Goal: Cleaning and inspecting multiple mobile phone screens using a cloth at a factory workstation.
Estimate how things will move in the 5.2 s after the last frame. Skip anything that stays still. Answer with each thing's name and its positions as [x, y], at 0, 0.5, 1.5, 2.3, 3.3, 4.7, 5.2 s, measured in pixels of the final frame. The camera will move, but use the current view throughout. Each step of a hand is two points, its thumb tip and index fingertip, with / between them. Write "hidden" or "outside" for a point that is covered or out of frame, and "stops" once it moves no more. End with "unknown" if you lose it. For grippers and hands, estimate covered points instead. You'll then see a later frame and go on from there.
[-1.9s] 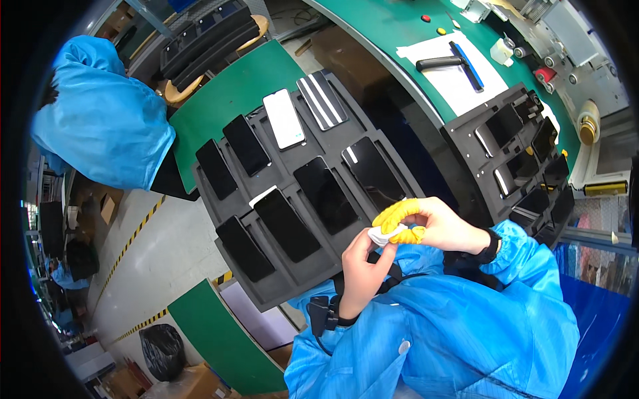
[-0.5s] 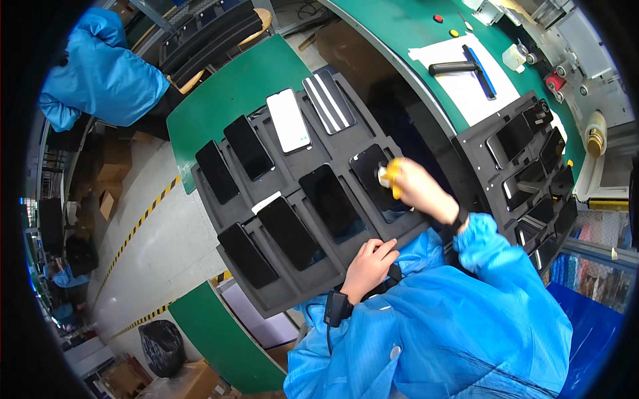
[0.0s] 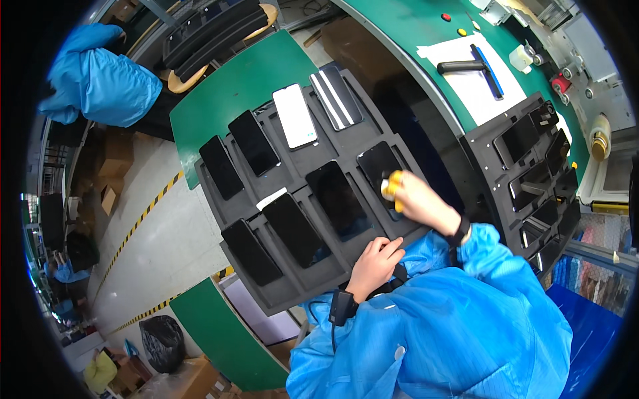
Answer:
small white cleaning cloth: [385, 188] [356, 151] [331, 221] [328, 186] [305, 255] [310, 244] [317, 253]
left hand: [394, 260]/[401, 252] [394, 261]/[401, 252] [379, 270]/[384, 261] [378, 268]/[382, 259] [353, 279]/[349, 270] stops
right hand: [397, 193]/[386, 184] [372, 167]/[365, 160] [345, 215]/[336, 214] [349, 196]/[334, 193] [317, 246]/[314, 245] [328, 244]/[318, 243] [333, 250]/[320, 250]

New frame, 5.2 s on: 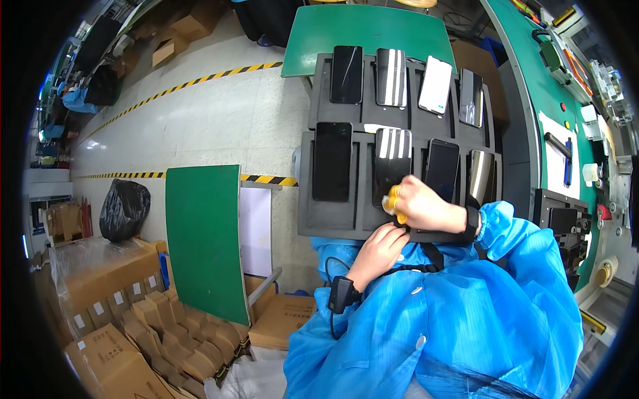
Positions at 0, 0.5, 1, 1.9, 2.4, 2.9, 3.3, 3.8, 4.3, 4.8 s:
small white cleaning cloth: [386, 203] [336, 205] [330, 198] [323, 201] [349, 145] [338, 157] [337, 173] [322, 149] [346, 95] [330, 155]
left hand: [400, 247]/[405, 236] [371, 243]/[370, 231] [374, 245]/[374, 232] [373, 245]/[373, 232] [372, 246]/[372, 234] [372, 246]/[372, 233] [330, 212]/[333, 203] [312, 128]/[324, 125] [300, 122]/[323, 129] [298, 123]/[320, 128]
right hand: [402, 209]/[392, 202] [348, 207]/[346, 203] [346, 197]/[342, 193] [336, 206]/[335, 204] [363, 154]/[351, 145] [354, 165]/[347, 161] [356, 180]/[349, 177] [338, 159]/[328, 153] [355, 104]/[351, 96] [346, 163]/[341, 159]

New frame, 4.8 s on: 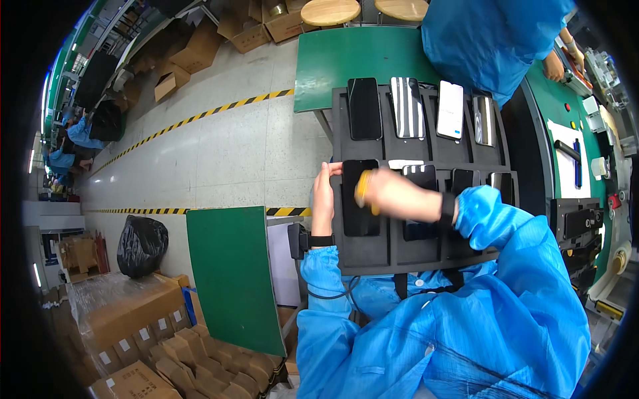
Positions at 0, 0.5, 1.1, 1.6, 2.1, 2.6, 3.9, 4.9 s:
small white cleaning cloth: [358, 195] [368, 206] [379, 220] [360, 207] [384, 271] [423, 276] [422, 222] [414, 205]
left hand: [322, 164]/[344, 165] [321, 162]/[345, 166] [327, 222]/[330, 214] [328, 251]/[329, 242] [340, 261]/[335, 252] [422, 282]/[418, 268] [378, 280]/[375, 274] [376, 282]/[372, 276]
right hand: [375, 201]/[370, 198] [351, 166]/[352, 163] [389, 228]/[385, 220] [376, 216]/[369, 211] [400, 278]/[393, 269] [430, 283]/[430, 273] [432, 229]/[430, 222] [418, 211]/[420, 208]

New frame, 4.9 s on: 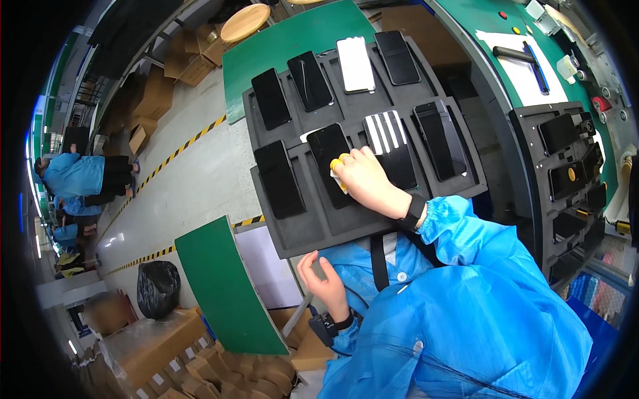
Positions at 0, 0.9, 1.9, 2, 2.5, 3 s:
small white cleaning cloth: [334, 173] [363, 246] [342, 239] [340, 233] [240, 145] [246, 102]
left hand: [321, 260]/[316, 255] [358, 252]/[352, 244] [345, 247]/[336, 232] [339, 244]/[331, 229] [233, 149]/[232, 149] [251, 138]/[252, 140]
right hand: [339, 177]/[341, 173] [370, 253]/[364, 240] [356, 245]/[351, 237] [347, 243]/[337, 230] [465, 170]/[485, 151] [473, 217]/[487, 216]

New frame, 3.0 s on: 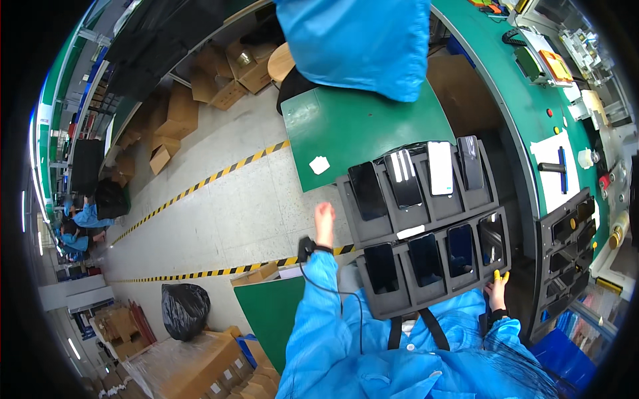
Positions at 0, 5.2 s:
left hand: [328, 204]/[326, 203] [331, 311]/[332, 311]
right hand: [497, 275]/[506, 271] [447, 314]/[439, 311]

